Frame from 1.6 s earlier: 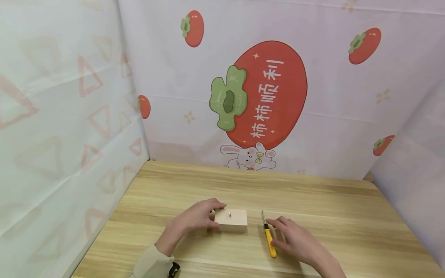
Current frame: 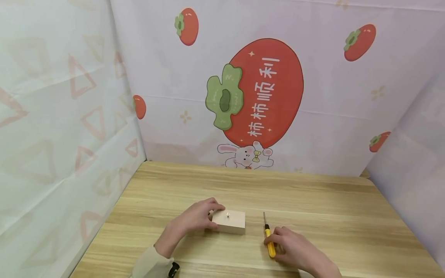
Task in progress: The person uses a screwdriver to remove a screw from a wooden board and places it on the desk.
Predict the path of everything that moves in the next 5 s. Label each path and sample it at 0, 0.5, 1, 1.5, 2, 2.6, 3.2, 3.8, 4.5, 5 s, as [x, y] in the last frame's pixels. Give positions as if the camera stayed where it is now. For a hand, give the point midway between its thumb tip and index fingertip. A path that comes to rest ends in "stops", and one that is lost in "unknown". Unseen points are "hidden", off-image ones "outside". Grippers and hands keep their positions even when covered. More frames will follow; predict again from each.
yellow-handled screwdriver: [268, 236] [267, 227] [270, 224] [266, 215] [256, 206] [239, 200] [234, 198] [231, 199] stops
right hand: [270, 254] [268, 238] [268, 227] [264, 215] [255, 205] [240, 200] [232, 198] [228, 198] stops

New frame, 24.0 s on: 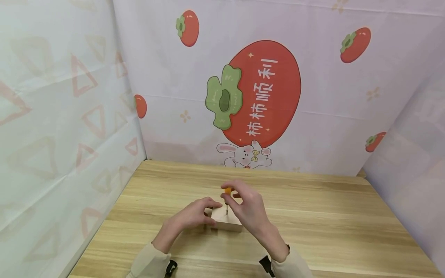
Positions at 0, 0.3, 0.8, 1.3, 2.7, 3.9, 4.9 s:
yellow-handled screwdriver: [227, 195] [228, 196] [231, 194] [237, 196] [259, 195] [268, 201] [264, 210]
right hand: [222, 193] [223, 193] [228, 188] [239, 192] [263, 196] [273, 207] [268, 217]

